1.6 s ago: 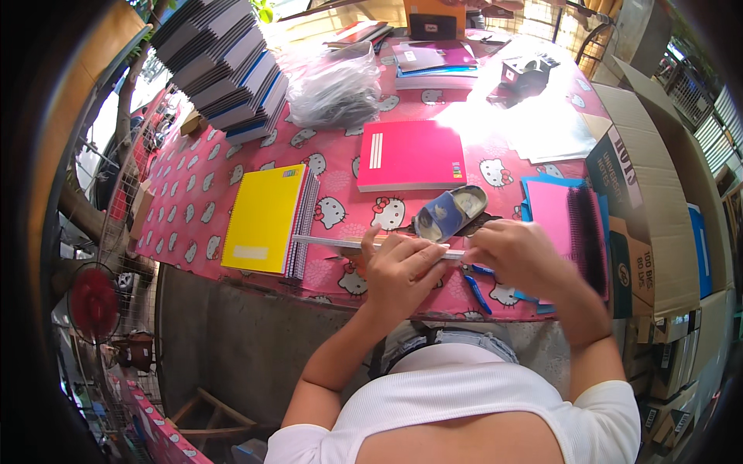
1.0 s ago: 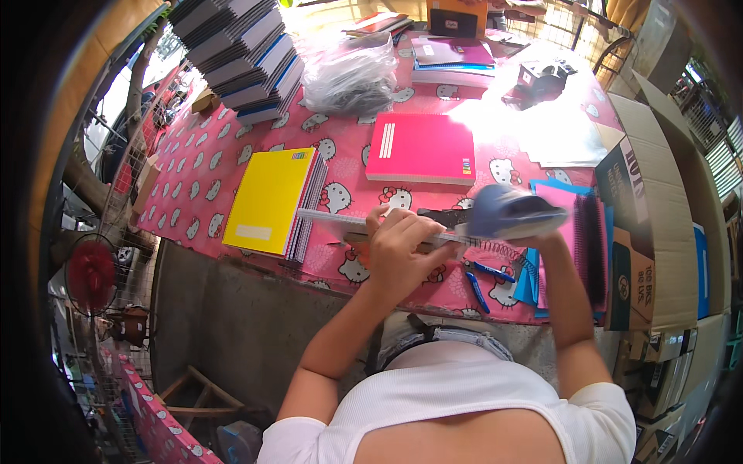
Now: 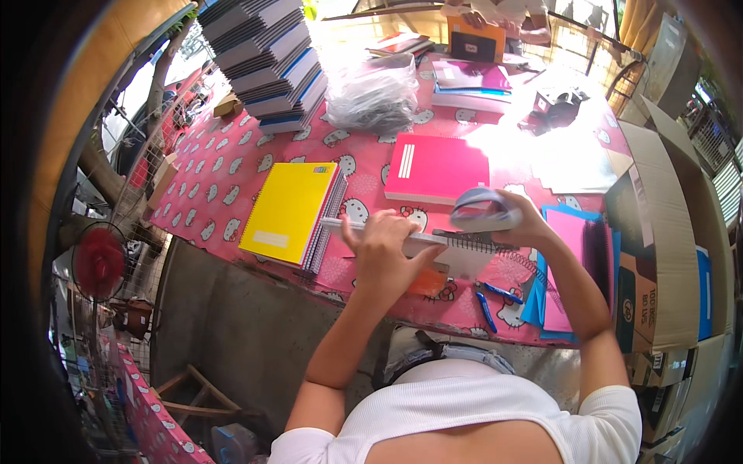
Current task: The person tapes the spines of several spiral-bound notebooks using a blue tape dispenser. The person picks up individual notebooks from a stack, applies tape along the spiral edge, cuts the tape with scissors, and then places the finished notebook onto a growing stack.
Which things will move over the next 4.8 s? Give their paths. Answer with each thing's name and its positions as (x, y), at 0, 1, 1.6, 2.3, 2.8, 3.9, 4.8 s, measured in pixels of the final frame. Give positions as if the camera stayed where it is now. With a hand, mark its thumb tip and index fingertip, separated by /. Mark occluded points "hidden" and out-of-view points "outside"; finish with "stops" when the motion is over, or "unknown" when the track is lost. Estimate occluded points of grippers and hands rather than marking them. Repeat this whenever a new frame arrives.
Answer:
blue slide sandal: (484, 211) (417, 207) (415, 189) (430, 203) hidden hidden hidden
white notebook: (418, 244) (425, 245) (421, 247) (417, 245) (401, 236) (378, 243) (416, 237)
blue-handled cutting pliers: (490, 302) (490, 302) (490, 302) (490, 302) (490, 302) hidden (452, 301)
black spiral coil: (493, 249) (462, 240) (441, 237) (423, 233) (408, 215) (418, 235) (439, 220)
left hand: (441, 248)/(417, 229) (389, 238)/(365, 219) (366, 235)/(343, 214) (344, 234)/(339, 217) (350, 220)/(347, 203) (353, 230)/(353, 214) (367, 215)/(360, 206)
right hand: (489, 244)/(474, 211) (433, 228)/(416, 196) (413, 222)/(392, 190) (441, 223)/(436, 193) (440, 202)/(442, 184) (350, 251)/(366, 227) (448, 308)/(470, 287)

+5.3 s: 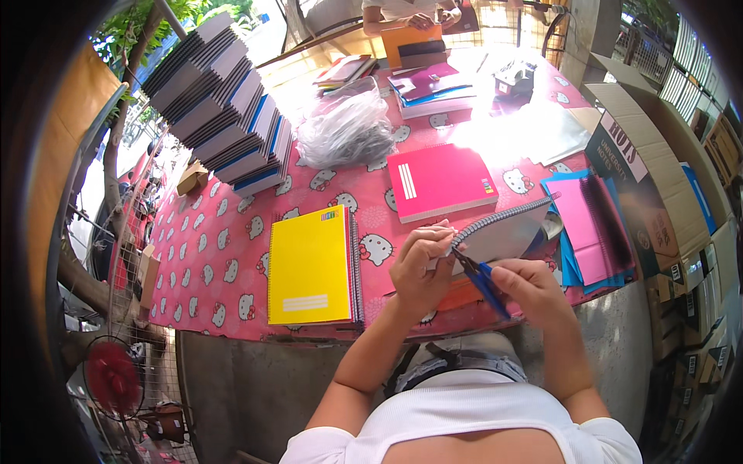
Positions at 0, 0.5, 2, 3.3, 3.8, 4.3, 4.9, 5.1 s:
white notebook: (499, 235) (280, 279) (307, 265) stops
pink notebook: (441, 181) (441, 181) (450, 163) (441, 261) (436, 264) (437, 264) (437, 270) (435, 270)
blue-handled cutting pliers: (481, 280) (528, 277) (535, 282) stops
black spiral coil: (497, 216) (279, 268) hidden hidden hidden hidden hidden hidden
black spiral coil: hidden hidden hidden (589, 193) hidden hidden (607, 237) (608, 241)
left hand: (457, 242)/(449, 241) (140, 280)/(148, 259) (344, 179)/(324, 171) (508, 242)/(502, 230) (518, 247)/(510, 235) (523, 246)/(516, 240) (509, 258)/(508, 244) (509, 260)/(508, 244)
right hand: (490, 279)/(480, 278) (531, 273)/(539, 258) (496, 165)/(507, 165) (578, 207)/(584, 204) (553, 235)/(548, 223) (545, 240)/(537, 231) (533, 252)/(534, 235) (531, 255)/(534, 237)

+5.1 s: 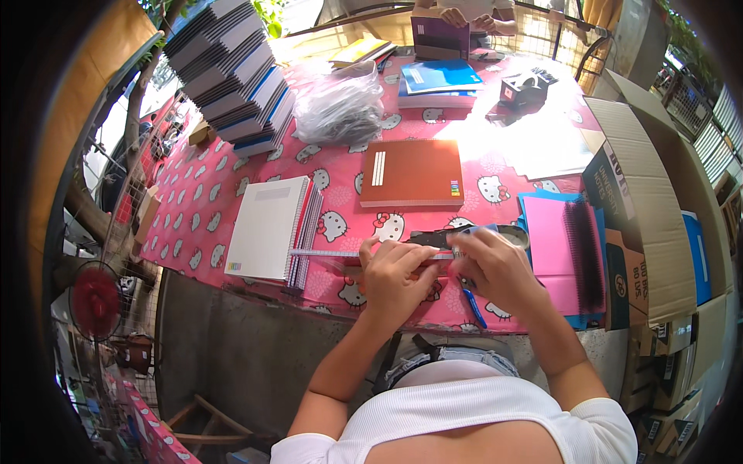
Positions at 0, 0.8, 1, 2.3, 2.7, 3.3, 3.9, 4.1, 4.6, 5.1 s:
blue slide sandal: (502, 235) (493, 210) (476, 236) (438, 223) (405, 225) (397, 226) (390, 206) (371, 213) (473, 225) (473, 225)
pink notebook: (362, 256) (367, 259) (365, 257) (380, 259) (381, 263) (414, 264) (409, 262) (410, 262) (432, 262) (436, 250)
blue-handled cutting pliers: (472, 303) (472, 303) (472, 303) (472, 303) (472, 303) (472, 303) (472, 303) (472, 303) (472, 303) (476, 320)
black spiral coil: (536, 273) (475, 269) (475, 269) (437, 261) (420, 263) (404, 251) (378, 248) (380, 250) (415, 247) (404, 219)
left hand: (435, 265)/(434, 247) (432, 274)/(416, 260) (436, 269)/(419, 258) (390, 261)/(371, 244) (376, 258)/(352, 239) (368, 262)/(349, 246) (338, 258)/(326, 239) (332, 256)/(324, 238) (332, 240)/(330, 231) (374, 239)/(360, 232)
right hand: (456, 265)/(462, 247) (496, 234)/(498, 213) (477, 252)/(473, 237) (434, 251)/(415, 215) (426, 241)/(412, 211) (422, 243)/(402, 219) (391, 240)/(367, 213) (395, 235)/(377, 209) (498, 263)/(504, 240) (464, 330)/(478, 308)

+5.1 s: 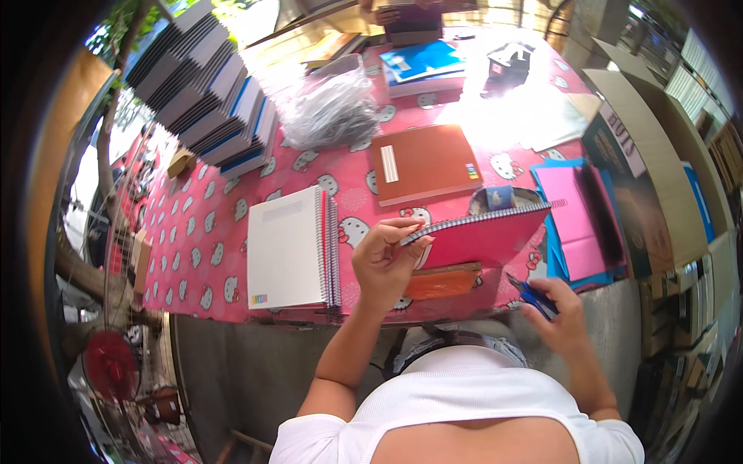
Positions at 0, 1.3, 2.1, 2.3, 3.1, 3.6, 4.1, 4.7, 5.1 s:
pink notebook: (482, 238) (253, 238) (291, 259) (285, 251) stops
brown notebook: (426, 162) (426, 162) (426, 162) (418, 164) (426, 170) (431, 250) (434, 254) stops
blue-handled cutting pliers: (534, 297) (521, 261) (529, 267) stops
left hand: (427, 240)/(413, 236) (217, 284)/(222, 294) (239, 303)/(240, 297) (239, 290)/(230, 285) (376, 206)/(335, 191) (379, 257)/(340, 231) (495, 243)/(492, 224) (497, 242)/(488, 228) (493, 240)/(488, 228)
right hand: (524, 309)/(532, 285) (514, 248)/(520, 235) (337, 180)/(343, 164) (440, 154)/(462, 148) (488, 177)/(495, 159) (484, 263)/(481, 239) (584, 200)/(595, 196) (592, 189)/(585, 172) (517, 278)/(502, 231)

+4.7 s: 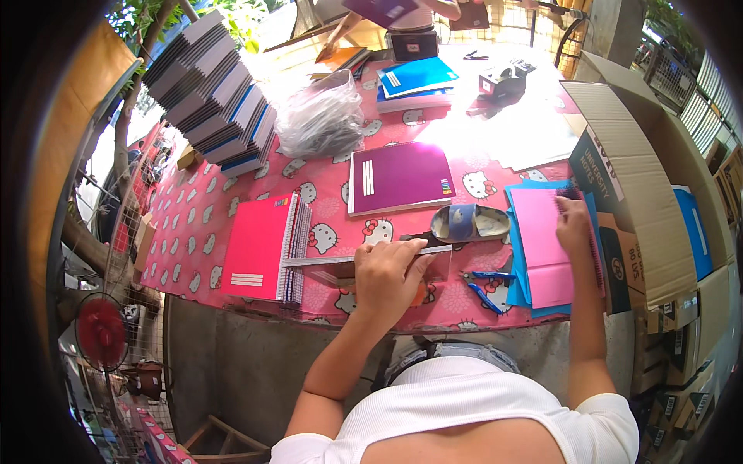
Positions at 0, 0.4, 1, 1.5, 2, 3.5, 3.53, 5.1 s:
blue slide sandal: (469, 223) (469, 223) (469, 223) (469, 223) (469, 223) (437, 228) (434, 228) (344, 231)
brown notebook: (354, 264) (351, 267) (366, 287) (361, 284) (354, 270) (357, 269) (356, 270) (377, 268)
black spiral coil: (569, 200) (555, 215) (520, 250) (523, 244) (525, 268) (462, 253) (462, 253) (411, 248)
left hand: (430, 259)/(423, 244) (425, 257)/(421, 245) (423, 308)/(428, 295) (427, 295)/(424, 283) (420, 265)/(415, 255) (417, 266)/(397, 252) (416, 266)/(395, 251) (345, 268)/(320, 256)
right hand: (565, 213)/(559, 194) (455, 298)/(445, 249) (456, 295)/(448, 290) (457, 287)/(452, 283) (453, 259)/(447, 249) (452, 250)/(438, 217) (452, 248)/(438, 214) (375, 244)/(356, 228)

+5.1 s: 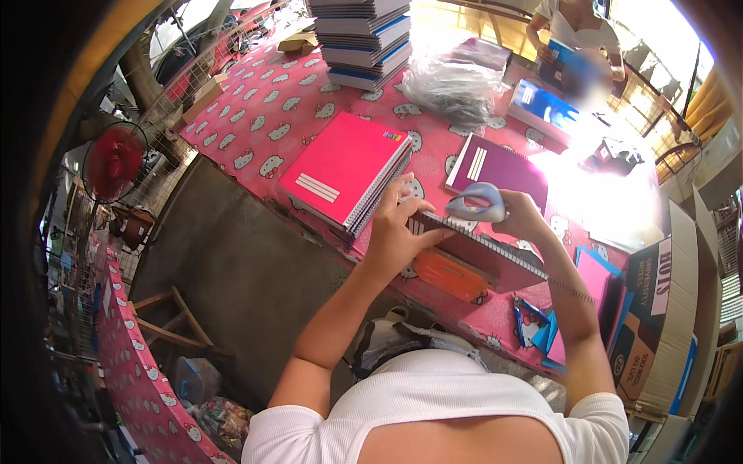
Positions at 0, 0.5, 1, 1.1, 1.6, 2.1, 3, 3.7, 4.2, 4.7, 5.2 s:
blue slide sandal: (477, 204) (474, 187) (525, 243) stops
brown notebook: (478, 253) (466, 241) (471, 239) (471, 243) (507, 235) (538, 236) (400, 145) (346, 154) stops
purple notebook: (502, 172) (502, 172) (502, 172) (502, 172) (502, 172) (502, 172) (502, 172) (502, 172) (489, 177) (506, 188) (508, 188)
blue-handled cutting pliers: (527, 318) (527, 318) (527, 318) (527, 318) (515, 320) (502, 274) (517, 313) stops
black spiral coil: (505, 252) (484, 238) (485, 239) (485, 242) (512, 238) (530, 241) (421, 123) hidden hidden hidden hidden
left hand: (446, 235)/(428, 209) (414, 215)/(403, 191) (408, 204)/(407, 191) (409, 201)/(409, 191) (458, 218)/(453, 204) (484, 231)/(491, 220) (262, 69)/(276, 66) (407, 140)/(404, 139) (464, 163)/(460, 165) stops
right hand: (483, 230)/(474, 205) (465, 210)/(454, 183) (521, 261)/(529, 250) (525, 290)/(541, 276) (505, 328)/(524, 311) (483, 285)/(511, 260) (509, 321)/(524, 311) (548, 217)/(553, 219) (529, 203)/(545, 210) (539, 206)/(540, 211) (541, 207)/(546, 208)

